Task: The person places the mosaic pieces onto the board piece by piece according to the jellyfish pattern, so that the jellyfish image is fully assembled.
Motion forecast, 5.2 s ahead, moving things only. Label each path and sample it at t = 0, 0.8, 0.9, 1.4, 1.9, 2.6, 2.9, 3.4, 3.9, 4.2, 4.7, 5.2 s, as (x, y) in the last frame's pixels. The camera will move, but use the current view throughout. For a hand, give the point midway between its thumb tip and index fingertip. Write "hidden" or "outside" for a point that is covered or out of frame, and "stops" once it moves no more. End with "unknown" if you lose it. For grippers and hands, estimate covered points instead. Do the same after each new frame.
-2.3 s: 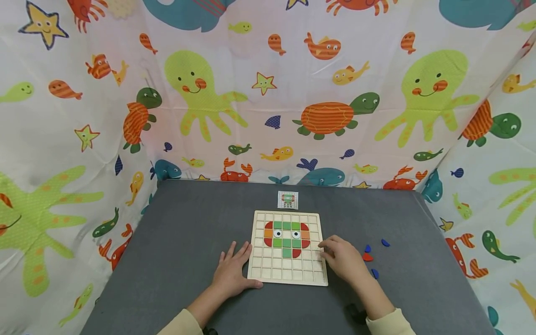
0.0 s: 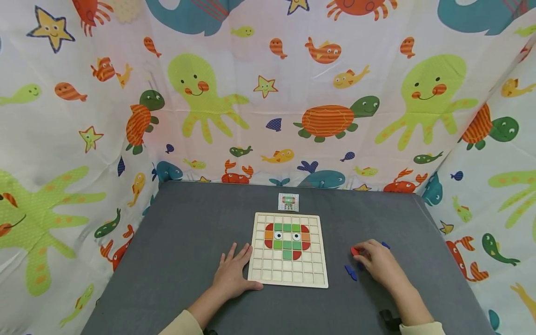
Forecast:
red quarter-circle mosaic piece: (355, 251) (318, 244) (314, 244) (297, 245) (284, 250) (278, 254) stops
right hand: (354, 252) (318, 245) (315, 245) (298, 246) (284, 251) (279, 255) (278, 255) (287, 250) (313, 250) (334, 252) (364, 266) (360, 265)

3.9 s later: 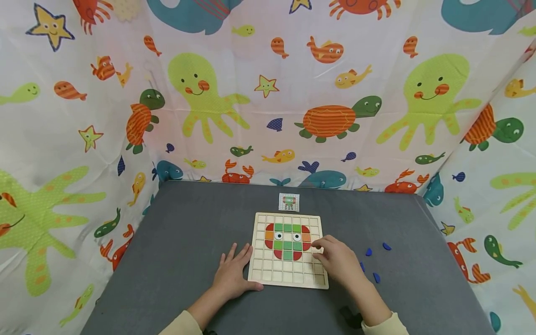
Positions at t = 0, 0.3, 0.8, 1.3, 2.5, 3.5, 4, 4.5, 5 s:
right hand: (314, 251) (335, 253) (365, 267) (361, 266) (298, 256) (298, 253) (297, 257) (300, 258) (304, 262)

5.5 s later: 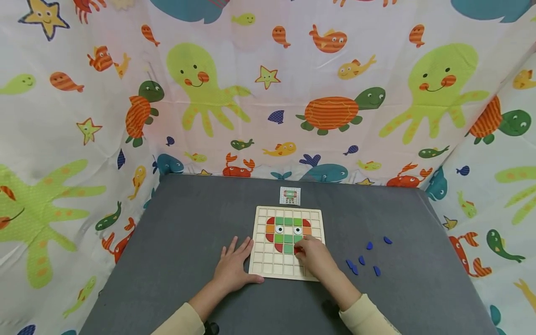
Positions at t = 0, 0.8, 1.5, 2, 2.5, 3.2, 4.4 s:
right hand: (298, 251) (298, 249) (280, 249) (280, 249) (278, 249) (275, 246) (275, 252)

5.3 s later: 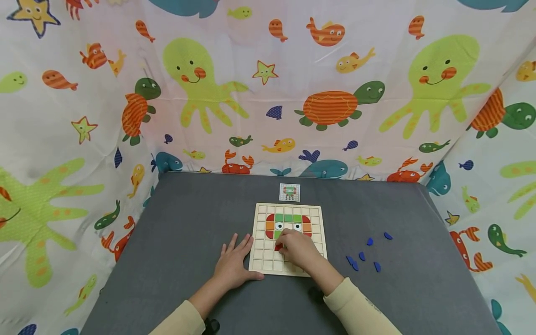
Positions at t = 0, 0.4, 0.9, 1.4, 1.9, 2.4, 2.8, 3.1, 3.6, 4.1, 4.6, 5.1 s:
blue semicircle mosaic piece: (377, 266) (377, 266) (377, 266) (377, 266) (377, 266) (373, 265) (371, 268) (371, 261) (332, 250) (302, 254) stops
right hand: (280, 248) (279, 245) (287, 241) (341, 249) (379, 265) (373, 266) (370, 269) (368, 262) (331, 251) (301, 256) (299, 254) (344, 256)

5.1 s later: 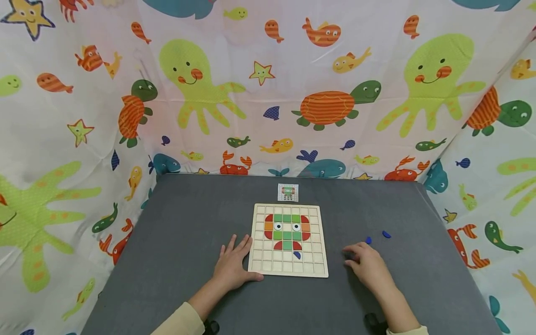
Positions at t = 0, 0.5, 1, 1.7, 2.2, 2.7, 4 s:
blue semicircle mosaic piece: (354, 266) (354, 266) (356, 265) (336, 259) (300, 266) stops
right hand: (343, 255) (353, 264) (357, 266) (335, 258) (299, 267) (298, 266) (346, 260)

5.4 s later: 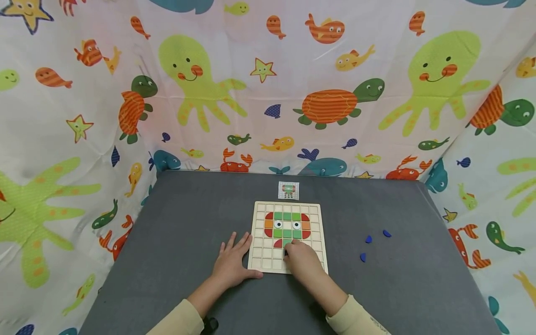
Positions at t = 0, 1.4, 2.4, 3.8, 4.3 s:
blue semicircle mosaic piece: (363, 257) (361, 261) (361, 261) (326, 254) (288, 262)
right hand: (288, 256) (361, 261) (359, 263) (324, 254) (288, 263)

